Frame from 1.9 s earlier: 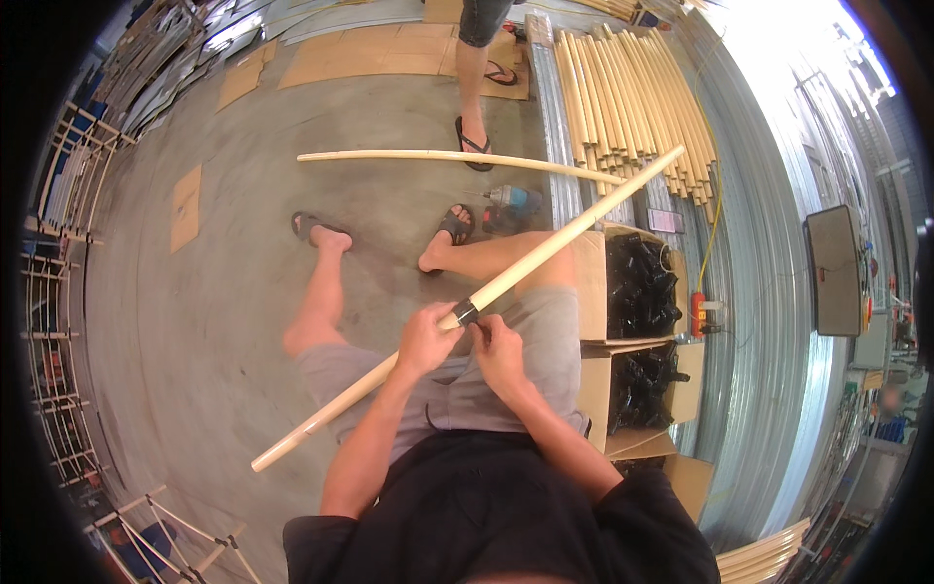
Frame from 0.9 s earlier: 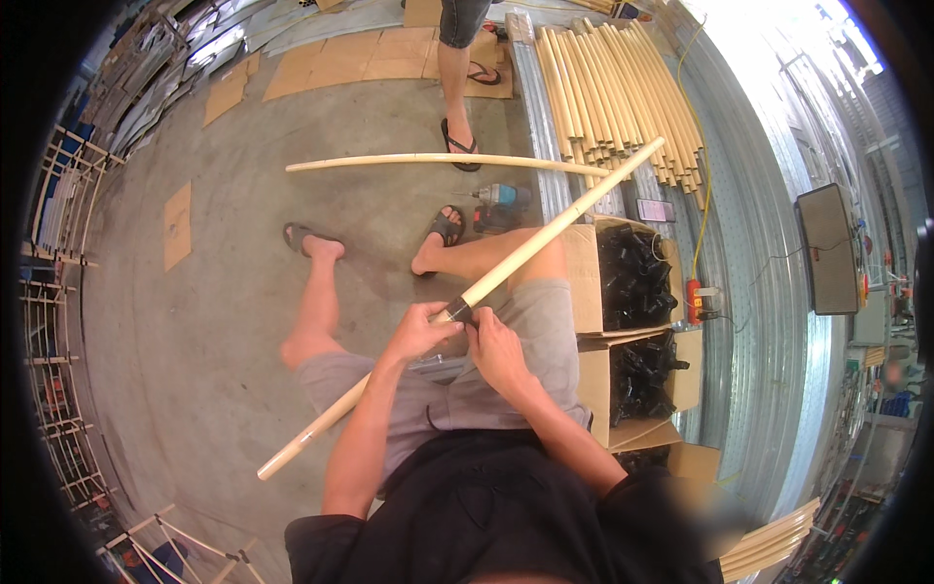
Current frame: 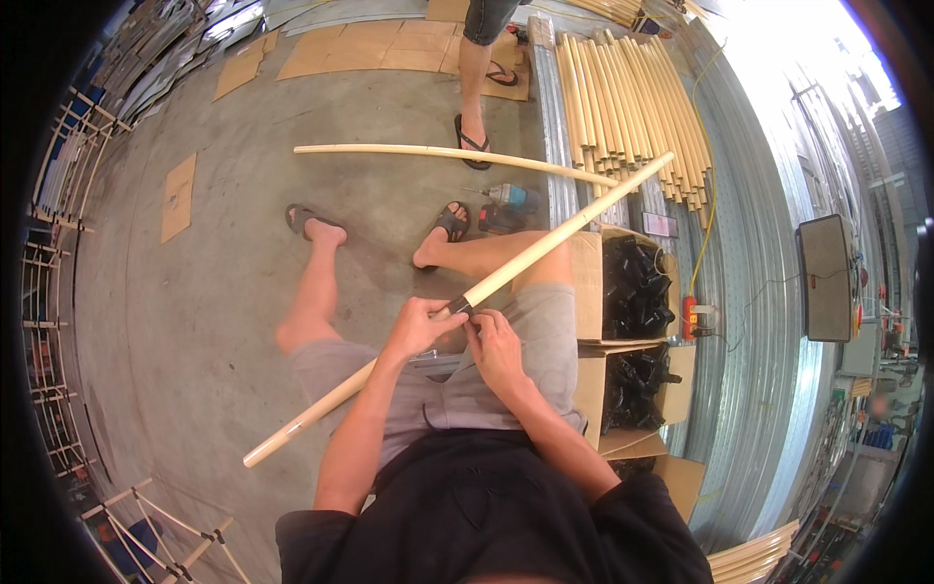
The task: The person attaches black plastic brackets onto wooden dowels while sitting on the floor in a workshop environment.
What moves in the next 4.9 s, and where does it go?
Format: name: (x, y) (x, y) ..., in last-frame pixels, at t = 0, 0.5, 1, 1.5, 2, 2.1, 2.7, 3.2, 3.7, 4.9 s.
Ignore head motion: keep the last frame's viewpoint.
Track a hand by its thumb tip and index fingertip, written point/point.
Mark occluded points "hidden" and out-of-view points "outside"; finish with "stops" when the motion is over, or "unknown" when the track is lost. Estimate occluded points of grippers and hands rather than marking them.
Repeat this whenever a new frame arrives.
left hand: (465, 318)/(462, 310) (462, 317)/(463, 313) (463, 314)/(462, 315) (459, 313)/(457, 316) (452, 311)/(450, 316) (453, 310)/(450, 315) (447, 308)/(448, 312) (449, 309)/(450, 313) (451, 309)/(451, 314) (463, 314)/(461, 324)

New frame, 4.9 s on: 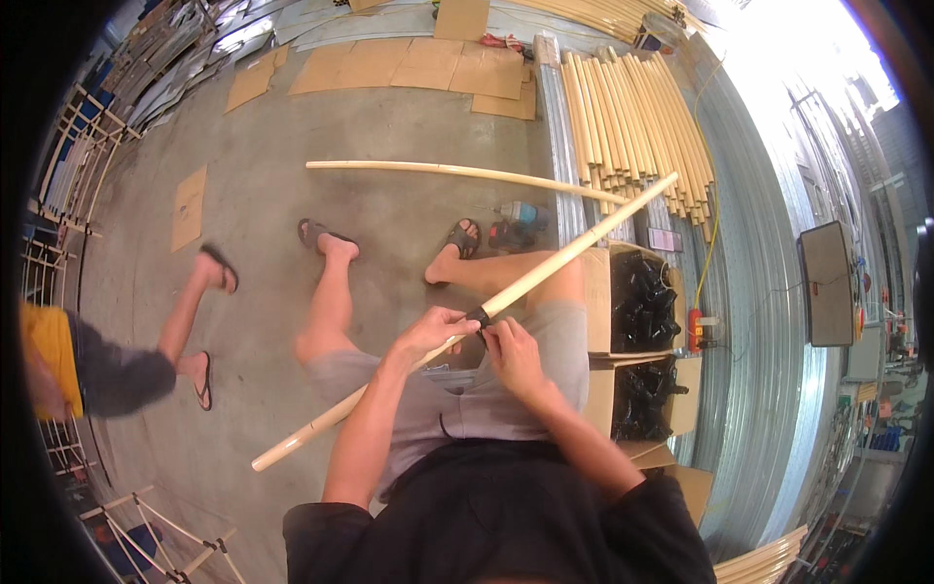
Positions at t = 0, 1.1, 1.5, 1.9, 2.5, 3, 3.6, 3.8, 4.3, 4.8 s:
long wooden dowel: (492, 307) (492, 299) (505, 309) (512, 304) (514, 316) (522, 321) (606, 217) (678, 179) (474, 199) (420, 218)
black plastic bracket: (479, 317) (465, 316) (485, 320) (494, 316) (498, 325) (509, 341) (563, 227) (607, 166) (421, 272) (402, 291)
left hand: (479, 326)/(476, 336) (463, 325)/(464, 331) (481, 327)/(480, 332) (490, 324)/(486, 327) (497, 334)/(492, 336) (511, 345)/(509, 331) (558, 257)/(568, 189) (603, 231)/(601, 116) (467, 294)/(443, 250) (443, 313)/(419, 286)
right hand: (487, 338)/(492, 335) (481, 337)/(477, 328) (490, 345)/(494, 335) (491, 341)/(498, 334) (503, 346)/(509, 344) (539, 330)/(540, 330) (665, 196)/(643, 182) (745, 161)/(715, 118) (432, 286)/(426, 244) (410, 321)/(403, 291)

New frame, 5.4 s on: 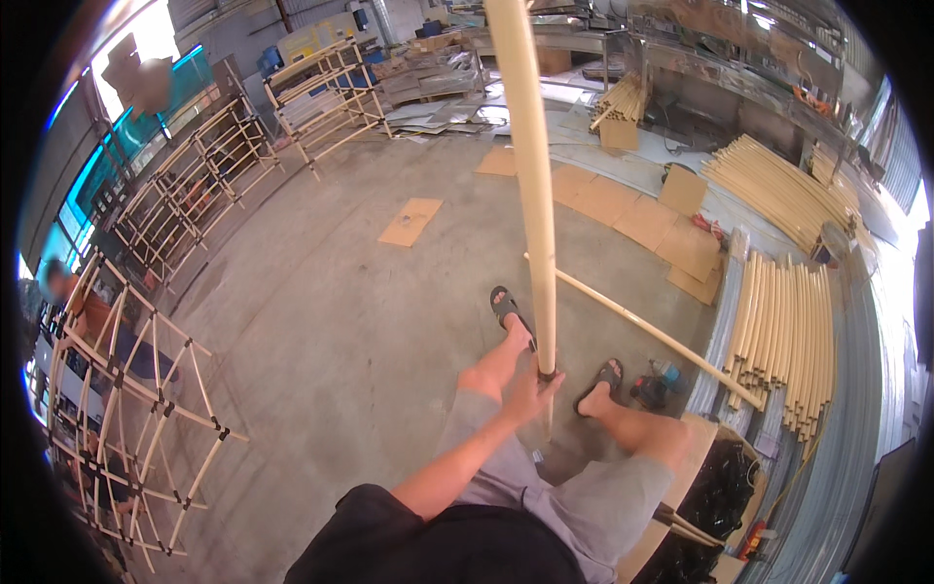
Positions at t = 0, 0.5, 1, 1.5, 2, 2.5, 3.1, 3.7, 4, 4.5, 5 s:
long wooden dowel: (544, 307) (539, 297) (502, 290) (505, 314) (495, 282) (495, 330) (477, 317) (513, 348) (525, 332) (523, 317) (513, 321)
black plastic bracket: (549, 377) (548, 350) (529, 323) (525, 324) (516, 318) (509, 355) (503, 354) (546, 397) (553, 406) (543, 407) (542, 389)
black plastic bracket: hidden hidden hidden hidden hidden hidden hidden hidden (675, 516) (578, 361) (574, 342)
left hand: (561, 377)/(552, 353) (561, 367)/(559, 349) (524, 329)/(521, 324) (523, 333)/(518, 325) (508, 313)/(514, 308) (513, 353)/(517, 348) (509, 345)/(515, 338) (541, 390)/(541, 384) (553, 361)/(554, 357) (559, 354)/(567, 346) (553, 344)/(558, 334)
right hand: (710, 569)/(716, 566) outside outside outside outside outside outside outside (678, 531)/(685, 521) (594, 365)/(594, 340) (584, 343)/(580, 340)

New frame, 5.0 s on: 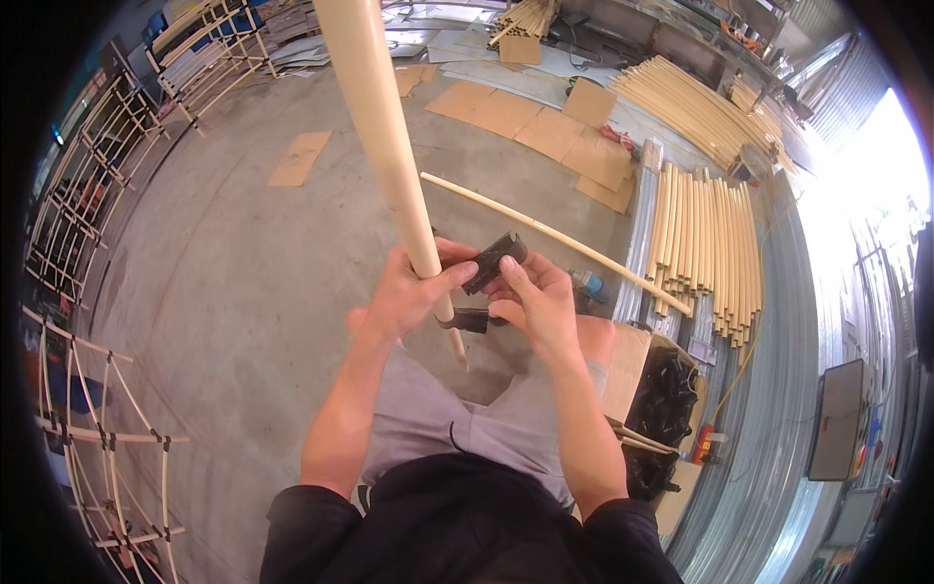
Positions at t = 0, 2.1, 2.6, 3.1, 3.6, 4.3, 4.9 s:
long wooden dowel: (419, 245) (432, 240) (423, 241) (429, 258) (434, 248) (427, 240) (427, 224)
black plastic bracket: (493, 261) (499, 275) (498, 279) (500, 284) (489, 280) (487, 270) (540, 195)
left hand: (470, 267)/(474, 254) (469, 274)/(472, 252) (466, 279)/(477, 245) (466, 286)/(477, 255) (466, 266)/(470, 245) (457, 255)/(461, 235) (462, 257)/(459, 236)
right hand: (505, 262)/(499, 257) (508, 299)/(506, 254) (499, 306)/(504, 267) (508, 312)/(514, 280) (490, 300)/(507, 276) (476, 288)/(495, 269) (540, 222)/(556, 184)

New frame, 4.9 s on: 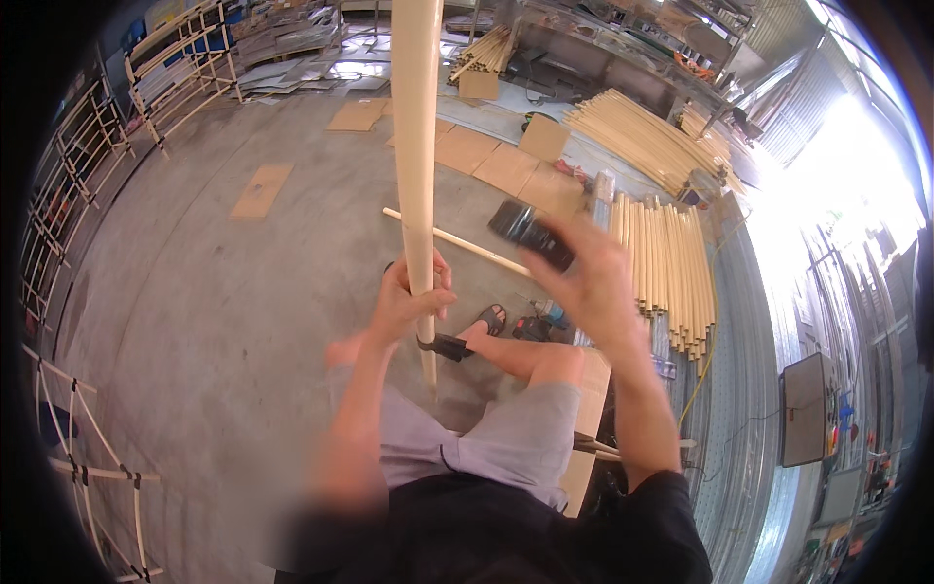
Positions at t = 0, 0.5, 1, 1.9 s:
long wooden dowel: (419, 260) (422, 255) (432, 253) (451, 246)
black plastic bracket: (447, 346) (418, 361) (435, 360) (433, 369)
black plastic bracket: (531, 235) (672, 12) outside hidden
left hand: (452, 291)/(447, 271) (431, 275)/(441, 279) (431, 290)/(442, 288) (457, 291)/(465, 291)
right hand: (530, 258)/(545, 226) (643, 2)/outside unknown

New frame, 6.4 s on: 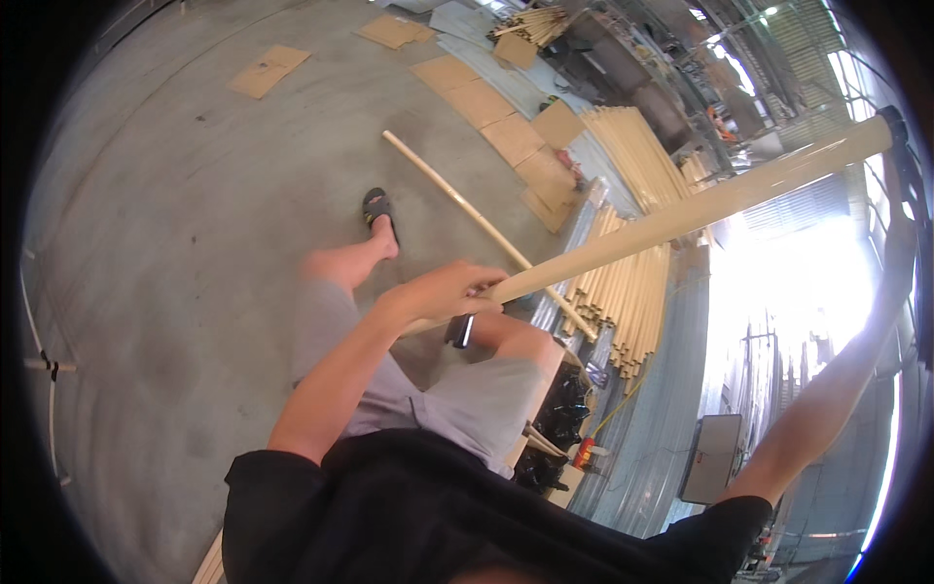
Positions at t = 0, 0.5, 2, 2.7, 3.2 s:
long wooden dowel: (533, 279) (531, 307) (545, 344) (570, 330) (577, 323)
black plastic bracket: (460, 330) (468, 346) (473, 345) (499, 340) (475, 342)
black plastic bracket: hidden hidden (849, 337) (857, 306) (871, 300)
left hand: (496, 311)/(512, 290) (490, 334)/(513, 305) (458, 355)/(465, 336) (531, 357)/(552, 317) (537, 338)/(554, 316)

